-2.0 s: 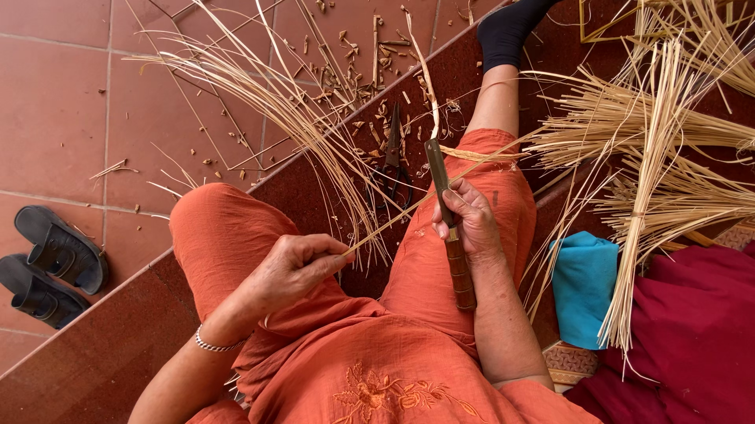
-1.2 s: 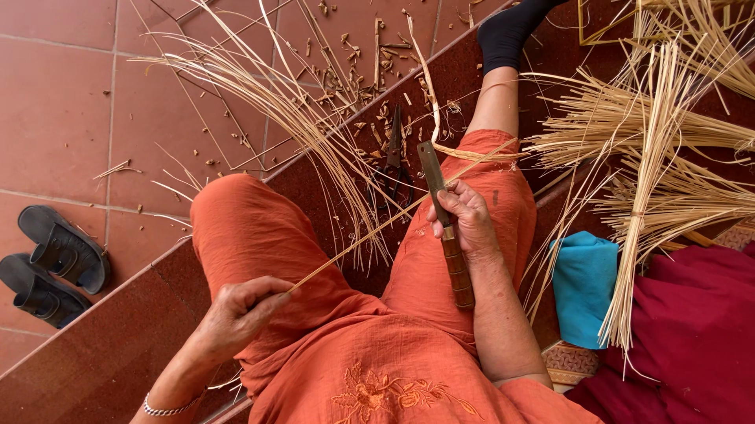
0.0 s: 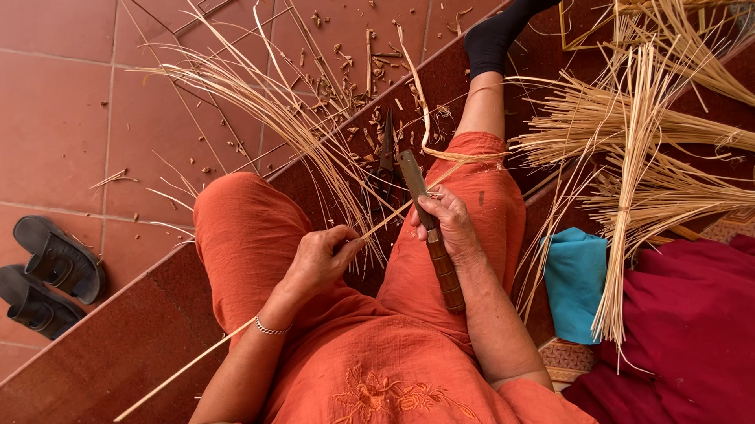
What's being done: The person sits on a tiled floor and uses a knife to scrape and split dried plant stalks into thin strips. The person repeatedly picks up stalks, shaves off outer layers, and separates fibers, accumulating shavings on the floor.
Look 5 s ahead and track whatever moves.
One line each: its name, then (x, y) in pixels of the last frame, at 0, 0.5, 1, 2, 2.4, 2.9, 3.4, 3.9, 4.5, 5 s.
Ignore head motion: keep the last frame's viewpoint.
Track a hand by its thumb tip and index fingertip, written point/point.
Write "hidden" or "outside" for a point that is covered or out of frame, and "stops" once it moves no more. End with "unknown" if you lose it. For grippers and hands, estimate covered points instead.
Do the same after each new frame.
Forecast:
knife with wooden handle: (432, 233) (433, 232) (442, 226) (399, 265) (424, 244) (447, 229) (462, 214) (477, 205) stops
thin dried plant strip: (324, 261) (323, 259) (302, 259) (364, 247) (363, 242) (305, 265) (221, 275) (221, 278) (238, 273) hidden
left hand: (361, 243)/(359, 242) (326, 260)/(328, 261) (303, 263)/(310, 259) (369, 241)/(372, 238) (365, 244)/(368, 243) (311, 268)/(317, 261) (227, 265)/(227, 260) (221, 263)/(222, 265) (249, 267)/(233, 270) (252, 273)/(247, 296)
right hand: (423, 195)/(420, 194) (424, 195)/(423, 197) (437, 187)/(432, 184) (385, 236)/(380, 228) (417, 212)/(413, 206) (440, 190)/(438, 185) (454, 172)/(447, 168) (464, 158)/(456, 157) (464, 158)/(457, 158) (459, 162)/(452, 161)

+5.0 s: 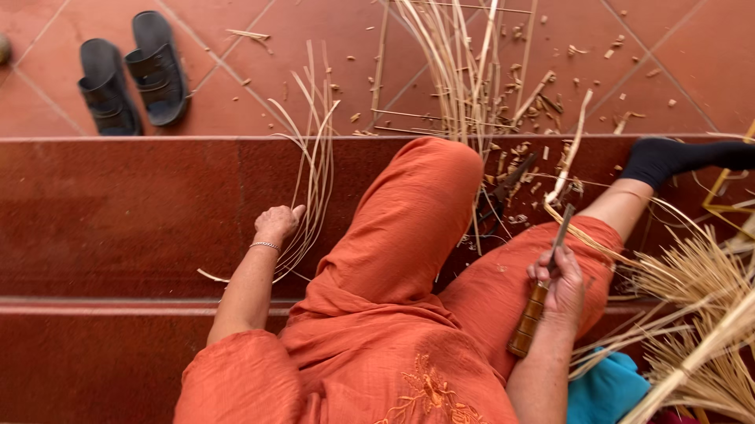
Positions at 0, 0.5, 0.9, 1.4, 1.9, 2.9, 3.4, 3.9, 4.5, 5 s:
knife with wooden handle: (543, 281) (531, 277) (531, 281) (532, 277) (536, 279) (533, 277) (536, 294) (534, 303) (557, 317) (462, 301)
thin curved dried plant strip: hidden hidden hidden hidden hidden (467, 139) (561, 169) (589, 244) (578, 272) (563, 248)
left hand: (311, 197)/(289, 212) (302, 223)/(294, 224) (329, 96)/(335, 102) (469, 113)/(449, 95) (428, 172)/(429, 168) (477, 201)/(482, 198) (509, 208)/(520, 209) (496, 261)/(497, 255) (447, 261)/(452, 251) (430, 261)/(434, 255)
right hand: (560, 237)/(554, 232) (550, 234)/(546, 228) (553, 237)/(549, 231) (556, 236)/(551, 228) (560, 237)/(556, 228) (555, 232)/(549, 222) (568, 260)/(554, 236) (556, 279)/(556, 245) (587, 296)/(594, 263) (470, 273)/(466, 252)

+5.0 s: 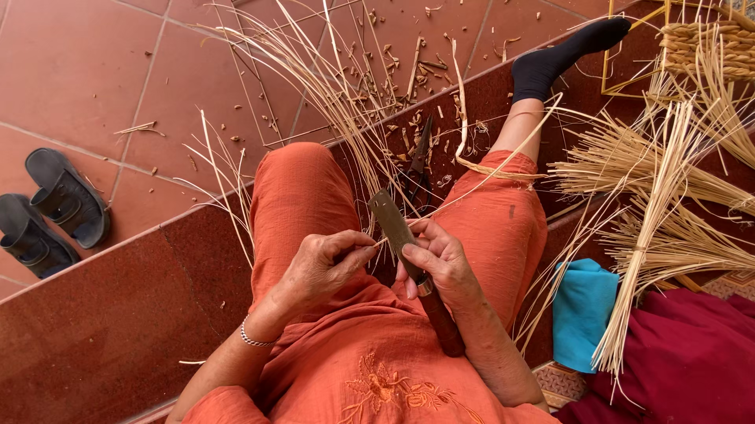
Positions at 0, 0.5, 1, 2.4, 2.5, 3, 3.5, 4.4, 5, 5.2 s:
knife with wooden handle: (418, 274) (417, 278) (410, 278) (409, 272) (421, 265) (434, 258) (418, 266) (431, 258) stops
thin curved dried plant strip: (478, 186) (490, 177) (491, 178) (461, 174) (460, 181) (442, 202) (415, 218) (406, 231) (388, 232) (372, 234)
left hand: (370, 253)/(373, 246) (371, 255)/(373, 252) (372, 259)/(376, 255) (370, 257)/(378, 252) (367, 258)/(375, 254) (342, 271)/(349, 267) (370, 266)/(373, 261) (352, 264)/(356, 254) (370, 245)/(371, 237) (364, 238)/(367, 231)
right hand: (411, 246)/(402, 229) (409, 249)/(399, 232) (400, 253)/(393, 244) (400, 246)/(396, 239) (412, 237)/(408, 232) (428, 223)/(425, 218) (410, 237)/(407, 230) (427, 230)/(424, 221) (424, 233)/(418, 213) (425, 233)/(415, 214)

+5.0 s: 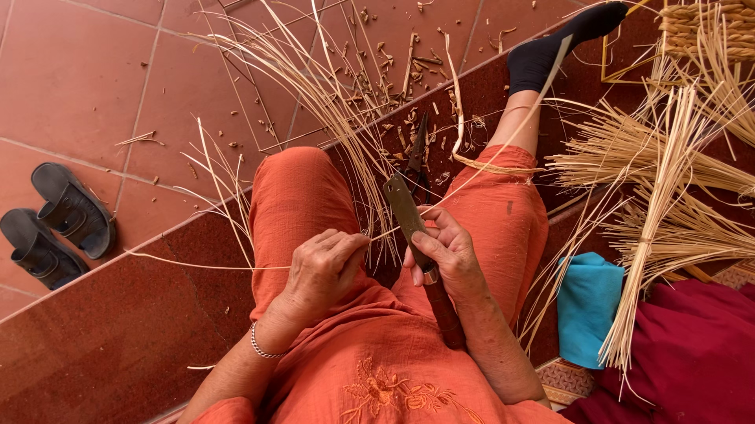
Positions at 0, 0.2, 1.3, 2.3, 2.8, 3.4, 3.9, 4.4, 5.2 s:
knife with wooden handle: (426, 264) (427, 262) (425, 264) (415, 270) (448, 257) (419, 269) (435, 259) (443, 256) (459, 244)
thin curved dried plant strip: (383, 234) (368, 236) (383, 235) (384, 245) (388, 245) (387, 245) (380, 250) (367, 250) (360, 252)
left hand: (365, 248)/(366, 240) (360, 241)/(362, 234) (369, 247)/(370, 237) (370, 261)/(373, 250) (348, 270)/(351, 262) (376, 259)/(377, 252) (348, 272)/(354, 266) (328, 274)/(333, 267) (326, 274)/(330, 267)
right hand: (420, 233)/(413, 213) (421, 233)/(411, 214) (418, 231)/(408, 214) (407, 239)/(401, 236) (446, 220)/(441, 221) (412, 238)/(406, 236) (430, 227)/(425, 225) (439, 222)/(434, 221) (460, 209)/(456, 212)

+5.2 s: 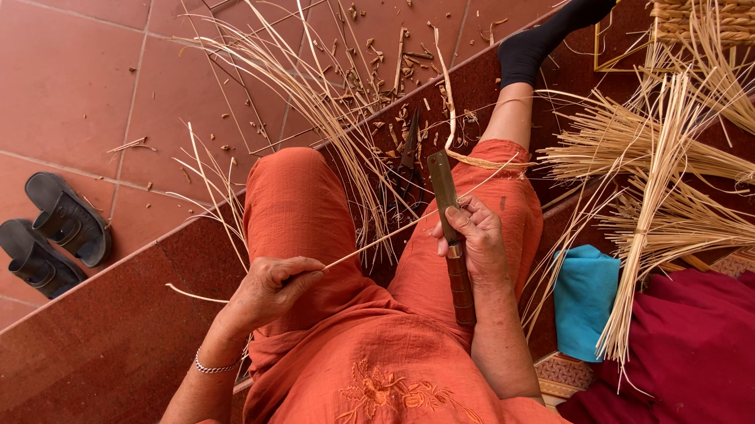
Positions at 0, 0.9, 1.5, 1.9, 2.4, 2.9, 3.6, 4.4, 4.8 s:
knife with wooden handle: (453, 241) (417, 261) (449, 242) (454, 256) (455, 250) (451, 255) (445, 253) (416, 267) (411, 266)
thin curved dried plant strip: (354, 253) (326, 276) (320, 276) (322, 271) (306, 253) (309, 201) (254, 114) (444, 113) (437, 144)
left hand: (320, 277)/(324, 269) (375, 257)/(378, 244) (351, 269)/(355, 261) (346, 263)/(351, 253) (353, 259)/(358, 245) (366, 232)/(371, 213) (391, 195)/(398, 192) (382, 237)/(391, 226) (375, 250)/(378, 240)
right hand: (453, 207)/(450, 209) (413, 229)/(406, 229) (452, 206)/(444, 205) (451, 219)/(436, 195) (457, 215)/(439, 198) (453, 218)/(436, 200) (444, 213)/(423, 201) (408, 239)/(392, 211) (401, 238)/(390, 215)

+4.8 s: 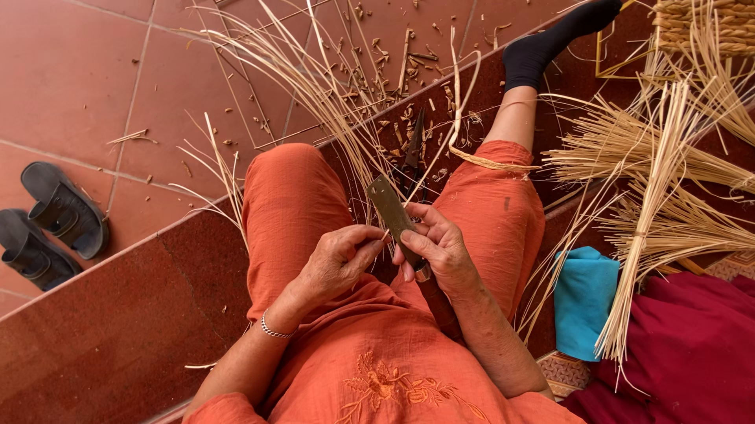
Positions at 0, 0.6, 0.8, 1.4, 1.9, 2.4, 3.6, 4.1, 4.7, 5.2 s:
knife with wooden handle: (416, 261) (406, 270) (423, 261) (424, 254) (411, 266) (424, 259) (442, 243) (445, 242) (437, 248) (475, 232)
thin curved dried plant strip: (446, 141) (448, 159) (441, 182) (451, 193) (447, 193) (438, 205) (415, 221) (400, 231) (413, 225) (407, 225)
left hand: (381, 245)/(384, 235) (371, 259)/(376, 258) (362, 270)/(368, 271) (307, 291)/(313, 283) (366, 258)/(372, 251) (330, 272)/(340, 270) (316, 280)/(324, 275) (336, 274)/(342, 250) (368, 251)/(375, 252) (336, 261)/(346, 264)
right hand: (407, 234)/(397, 212) (397, 244)/(394, 234) (414, 232)/(410, 224) (418, 229)/(417, 220) (405, 240)/(403, 231) (418, 229)/(417, 221) (441, 214)/(442, 209) (443, 212)/(443, 211) (434, 221)/(432, 215) (479, 202)/(479, 199)

